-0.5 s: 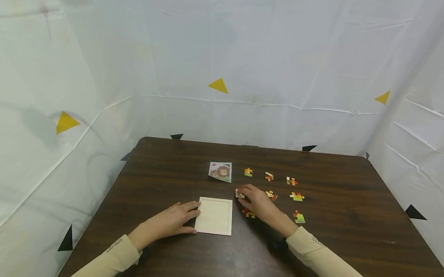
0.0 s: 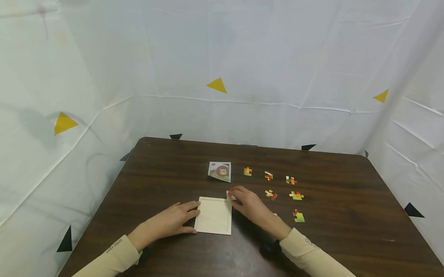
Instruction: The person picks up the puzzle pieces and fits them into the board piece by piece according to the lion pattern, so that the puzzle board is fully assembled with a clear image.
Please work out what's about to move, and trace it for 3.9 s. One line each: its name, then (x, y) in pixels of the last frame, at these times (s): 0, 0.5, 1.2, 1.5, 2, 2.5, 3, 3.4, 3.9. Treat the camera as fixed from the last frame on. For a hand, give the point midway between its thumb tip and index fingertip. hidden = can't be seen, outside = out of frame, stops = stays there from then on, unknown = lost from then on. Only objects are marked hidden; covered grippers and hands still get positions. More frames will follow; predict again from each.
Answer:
white puzzle piece with pink mark: (231, 195) (218, 198) (205, 202) stops
right hand: (231, 195) (218, 199) (209, 203) (207, 204) (206, 204) (205, 204) (204, 207) (204, 208) (212, 205)

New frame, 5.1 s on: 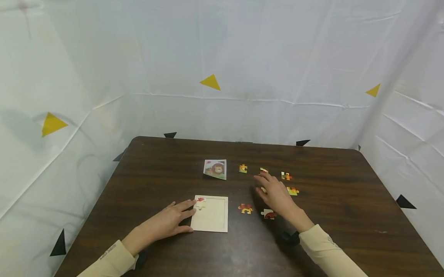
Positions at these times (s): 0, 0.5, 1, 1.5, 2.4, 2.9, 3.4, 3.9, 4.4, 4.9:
white and reddish-brown mane puzzle piece: (268, 214) (268, 214) (268, 214) (268, 214) (267, 214) (267, 213) (266, 213) (264, 212) (259, 210) (249, 206)
right hand: (255, 181) (270, 183) (270, 195) (267, 208) (266, 213) (265, 214) (264, 212) (263, 209) (257, 208) (248, 205)

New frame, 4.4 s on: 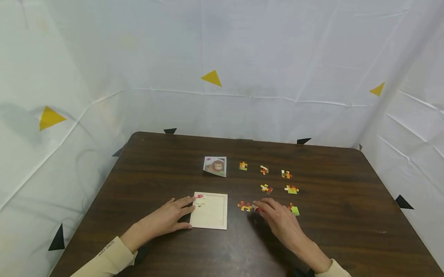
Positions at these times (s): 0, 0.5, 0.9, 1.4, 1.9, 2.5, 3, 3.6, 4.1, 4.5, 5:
white and reddish-brown mane puzzle piece: (258, 209) (248, 204) (239, 202) (231, 201) (221, 200) (211, 199) stops
right hand: (257, 206) (248, 203) (241, 202) (231, 201) (224, 200) (215, 199) (211, 198) (212, 199) (211, 199) stops

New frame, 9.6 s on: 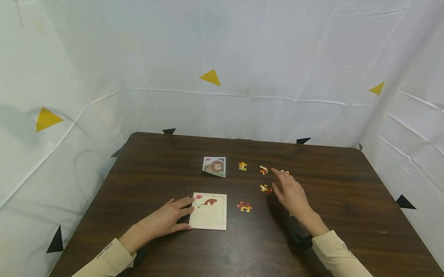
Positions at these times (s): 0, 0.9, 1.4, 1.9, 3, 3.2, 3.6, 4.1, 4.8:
right hand: (272, 175) (280, 177) (283, 178) (286, 179) (288, 181) (286, 181) (285, 180) (277, 174) (263, 168)

